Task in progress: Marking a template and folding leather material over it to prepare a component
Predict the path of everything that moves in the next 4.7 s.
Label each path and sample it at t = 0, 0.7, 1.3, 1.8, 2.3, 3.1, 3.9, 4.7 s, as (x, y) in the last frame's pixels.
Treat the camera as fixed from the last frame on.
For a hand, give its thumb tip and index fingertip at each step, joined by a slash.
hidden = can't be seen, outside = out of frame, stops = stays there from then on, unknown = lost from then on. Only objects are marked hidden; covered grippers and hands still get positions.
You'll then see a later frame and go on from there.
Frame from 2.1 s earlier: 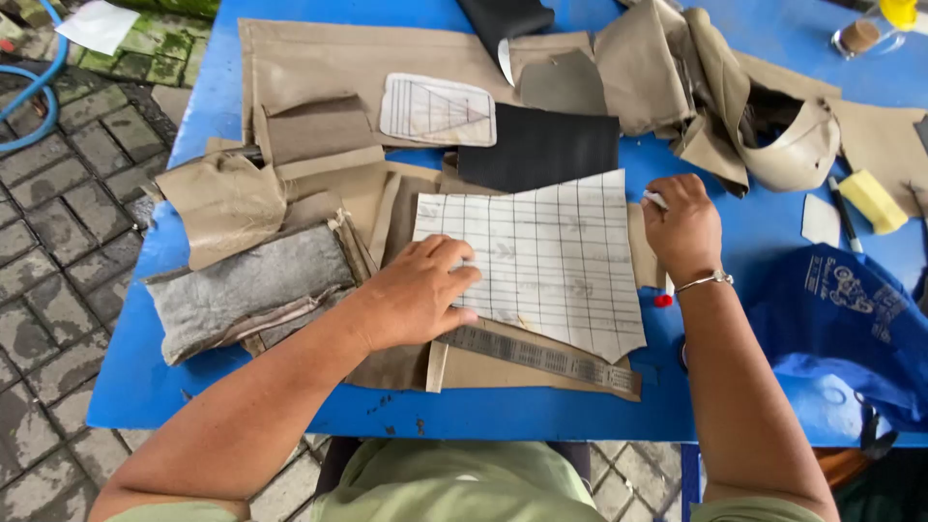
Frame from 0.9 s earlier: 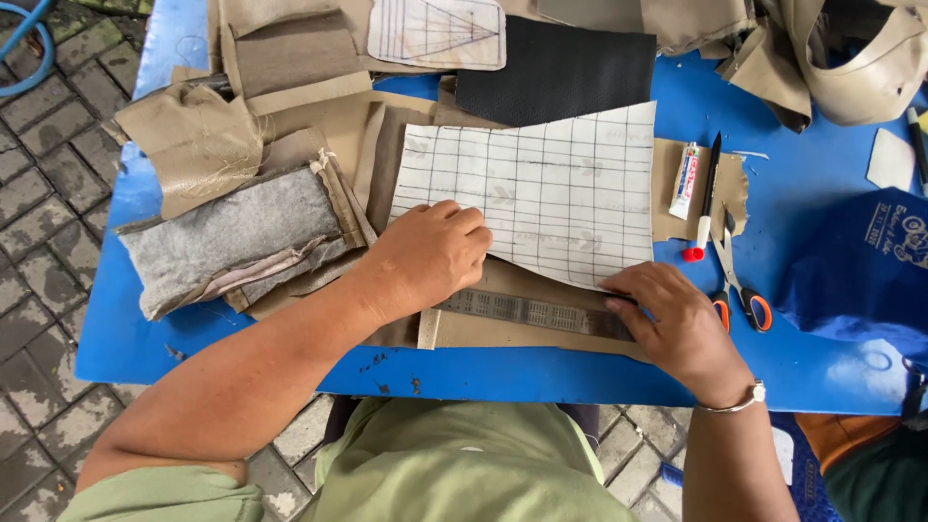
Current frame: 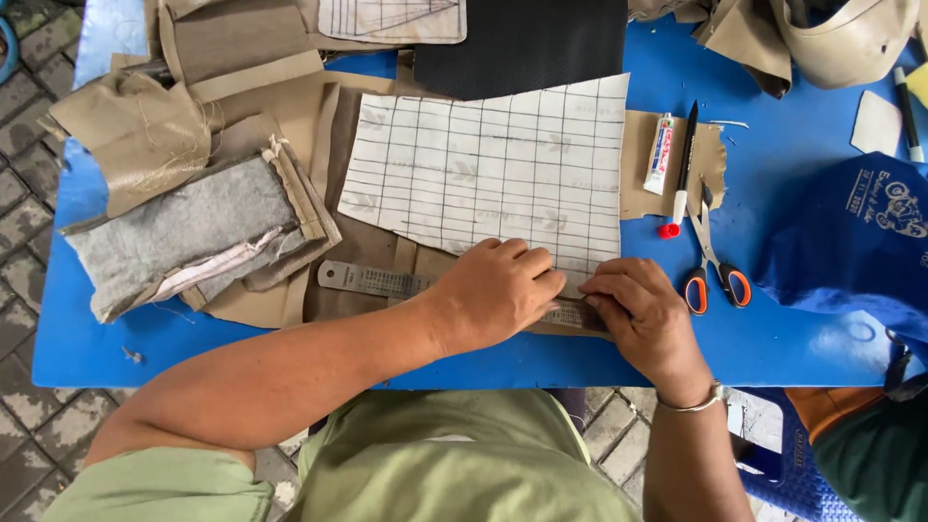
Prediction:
left hand: (553, 302)/(544, 289) (555, 290)/(556, 283) (559, 291)/(556, 287) (561, 286)/(573, 262) (549, 281)/(550, 283) (557, 279)/(549, 277) (559, 269)/(561, 275) (552, 271)/(554, 267)
right hand: (587, 296)/(583, 287) (595, 286)/(589, 272) (600, 290)/(598, 276) (590, 282)/(593, 268) (586, 287)/(590, 276) (588, 277)/(588, 270) (587, 275)/(588, 266) (593, 269)/(589, 263)

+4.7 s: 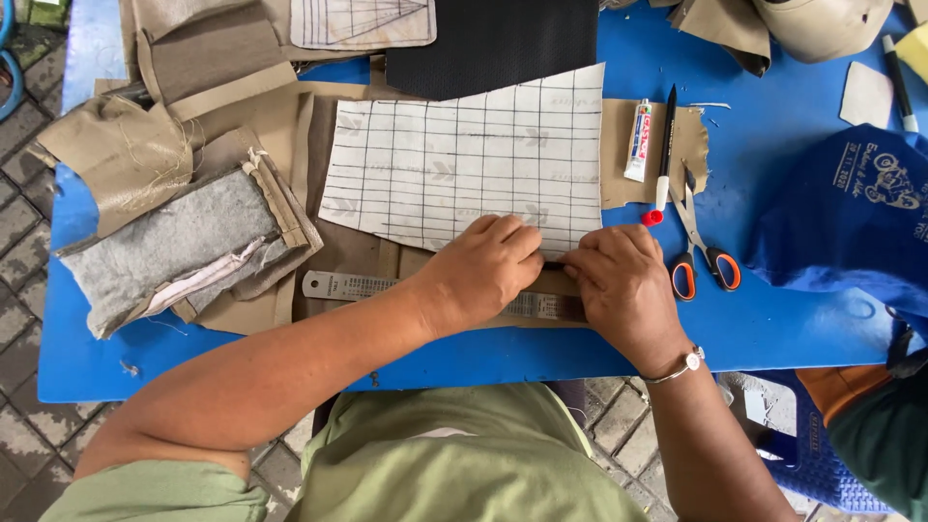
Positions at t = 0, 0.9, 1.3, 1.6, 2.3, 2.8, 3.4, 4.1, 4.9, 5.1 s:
left hand: (529, 266)/(532, 261) (525, 258)/(514, 260) (521, 257)/(518, 256) (518, 255)/(511, 259) (516, 245)/(506, 246) (504, 241)/(496, 240) (488, 244)/(478, 251) (478, 244)/(476, 248) (487, 219)/(476, 221) (479, 226)/(469, 232)
right hand: (569, 262)/(565, 255) (567, 259)/(566, 252) (567, 255)/(569, 249) (559, 264)/(564, 252) (559, 244)/(569, 240) (562, 243)/(568, 238) (563, 243)/(566, 237) (563, 237)/(565, 234) (565, 226)/(568, 220) (563, 225)/(568, 220)

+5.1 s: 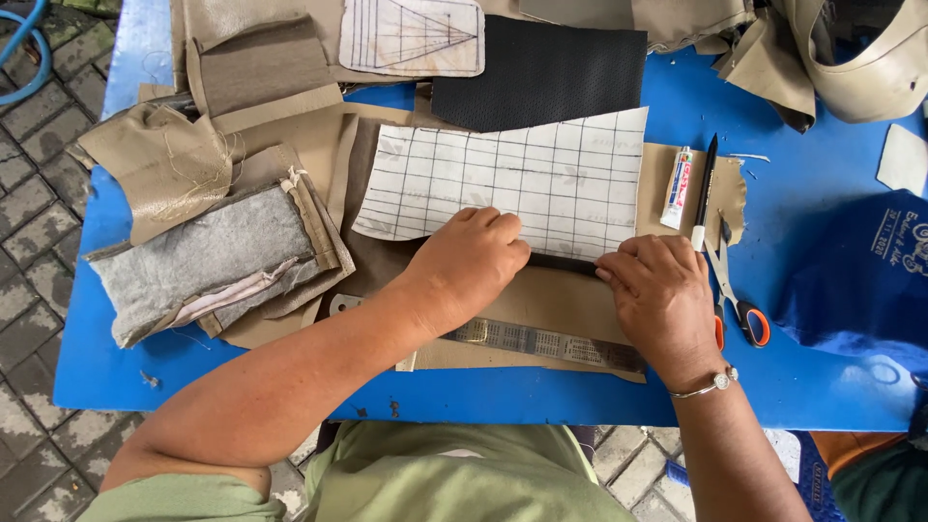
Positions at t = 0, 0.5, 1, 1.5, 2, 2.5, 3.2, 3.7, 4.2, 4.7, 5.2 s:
left hand: (513, 260)/(502, 265) (505, 258)/(494, 267) (504, 256)/(500, 258) (497, 263)/(491, 262) (493, 263)/(487, 256) (481, 251)/(484, 250) (451, 254)/(456, 244) (443, 243)/(443, 244) (439, 241)/(441, 240) (446, 244)/(443, 239) (448, 238)/(441, 239)
right hand: (599, 268)/(604, 264) (599, 274)/(605, 264) (599, 273)/(603, 262) (599, 272)/(605, 262) (598, 276)/(604, 264) (594, 276)/(596, 269) (586, 274)/(580, 269) (580, 271)/(580, 269) (581, 271)/(580, 267) (578, 272)/(581, 266) (584, 253)/(581, 242)

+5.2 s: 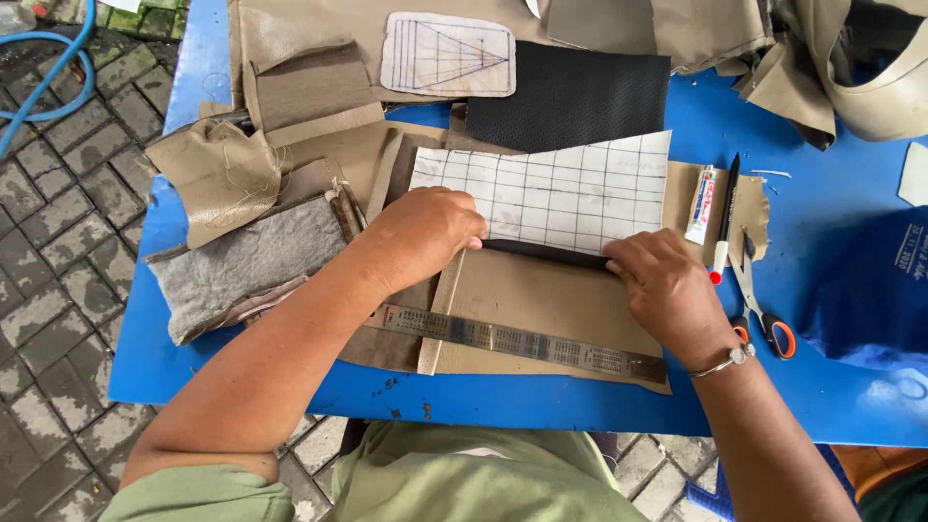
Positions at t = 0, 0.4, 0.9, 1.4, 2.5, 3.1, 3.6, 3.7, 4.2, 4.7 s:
left hand: (480, 246)/(472, 247) (474, 239)/(477, 240) (477, 241)/(469, 240) (465, 246)/(460, 241) (468, 218)/(462, 221) (533, 275)/(521, 224) (513, 238)/(523, 229) stops
right hand: (609, 262)/(606, 252) (620, 266)/(607, 261) (616, 260)/(602, 252) (605, 262)/(606, 254) (608, 243)/(605, 241) (602, 246)/(600, 243) (629, 243)/(626, 240) (630, 241)/(629, 236) (619, 243)/(614, 235) (621, 240)/(619, 232)

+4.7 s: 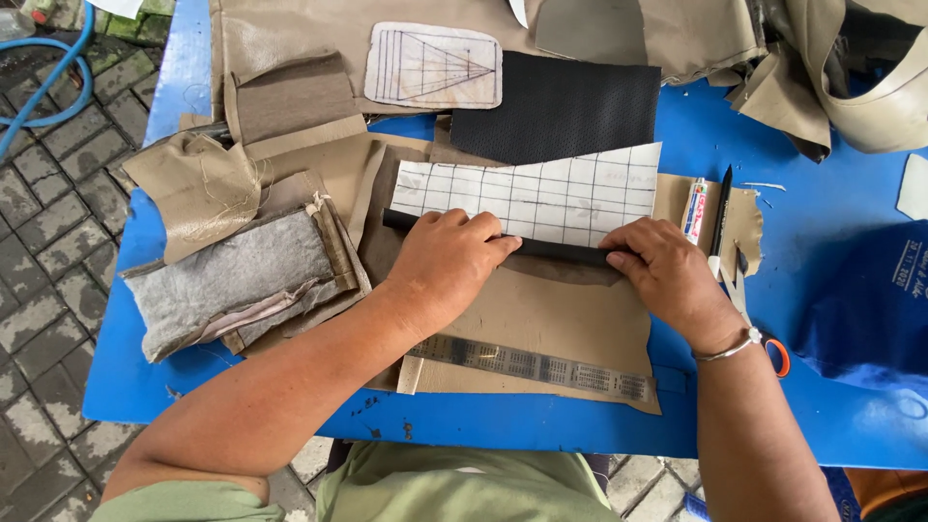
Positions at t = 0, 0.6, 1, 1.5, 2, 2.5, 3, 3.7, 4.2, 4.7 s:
left hand: (494, 258)/(504, 248) (483, 245)/(486, 245) (446, 247)/(446, 241) (454, 220)/(441, 232) (447, 232)/(448, 235) (450, 234)/(449, 231) (456, 229)/(444, 229) (457, 217)/(449, 216) (457, 224)/(449, 225) (452, 215)/(445, 217)
right hand: (608, 256)/(605, 248) (568, 260)/(560, 252) (565, 258)/(560, 246) (573, 242)/(563, 236) (568, 247)/(567, 231) (573, 245)/(567, 237) (571, 242)/(568, 231) (581, 233)/(573, 223) (579, 228)/(574, 218) (578, 232)/(580, 218)

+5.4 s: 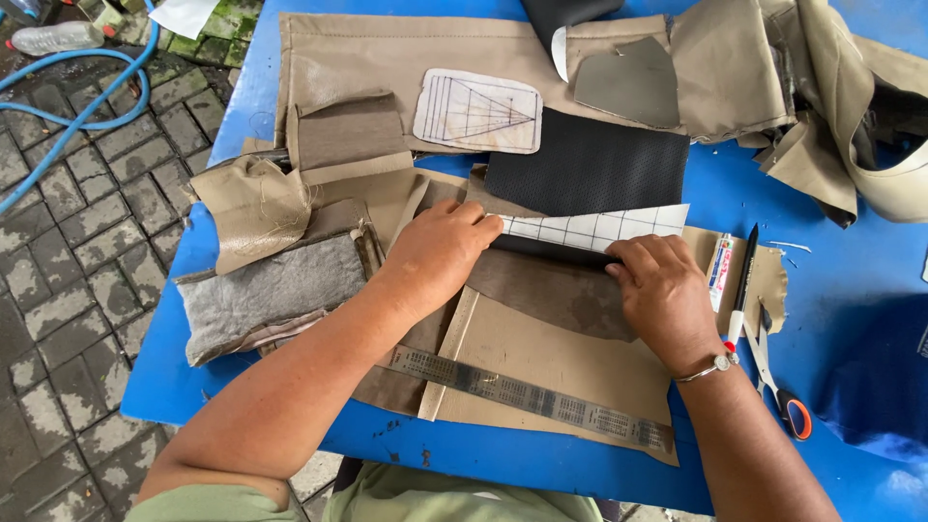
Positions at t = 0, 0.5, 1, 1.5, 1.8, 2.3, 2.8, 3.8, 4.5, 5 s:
black leather piece with white grid backing: (551, 242) (549, 239) (550, 233) (554, 227) (559, 229) (569, 228) (567, 218) (566, 202) (566, 204) (559, 229)
left hand: (488, 247)/(488, 238) (489, 249)/(478, 249) (485, 226)/(486, 223) (499, 231)/(489, 219) (540, 253)/(537, 238) (550, 221)/(544, 222) (545, 220)/(553, 209) (536, 199)/(543, 195) (534, 192)/(548, 184) (537, 223)/(534, 233)
right hand: (609, 265)/(611, 253) (605, 268)/(606, 252) (609, 249)/(610, 237) (611, 246)/(612, 230) (605, 245)/(609, 230) (621, 246)/(626, 230) (628, 230)/(633, 223) (639, 215)/(639, 195) (639, 213)/(642, 195) (637, 244)/(630, 229)

